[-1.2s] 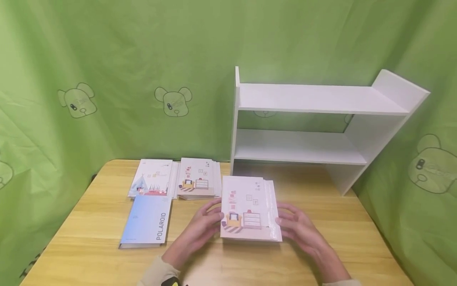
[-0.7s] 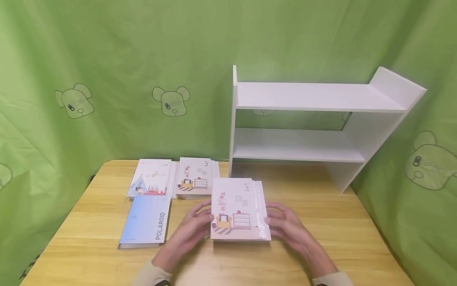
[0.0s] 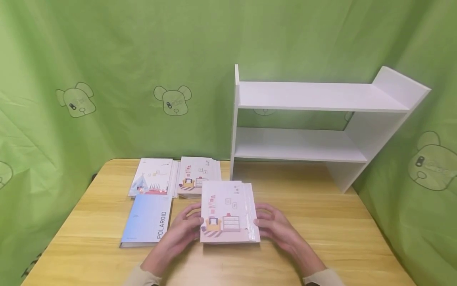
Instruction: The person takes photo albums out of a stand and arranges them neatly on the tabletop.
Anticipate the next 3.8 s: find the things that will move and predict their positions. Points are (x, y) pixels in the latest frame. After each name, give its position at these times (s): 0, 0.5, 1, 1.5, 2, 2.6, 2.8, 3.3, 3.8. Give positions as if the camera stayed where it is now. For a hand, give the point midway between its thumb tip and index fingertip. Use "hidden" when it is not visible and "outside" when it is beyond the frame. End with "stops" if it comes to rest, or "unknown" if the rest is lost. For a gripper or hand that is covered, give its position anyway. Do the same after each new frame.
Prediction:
pale pink photo album with room illustration: (229, 212) (222, 215) (215, 219) (209, 221) (205, 221) (203, 222) (203, 222) (200, 222) (199, 223)
left hand: (216, 211) (209, 214) (202, 217) (196, 219) (194, 220) (192, 217) stops
right hand: (264, 213) (258, 216) (251, 219) (245, 219) (241, 220) stops

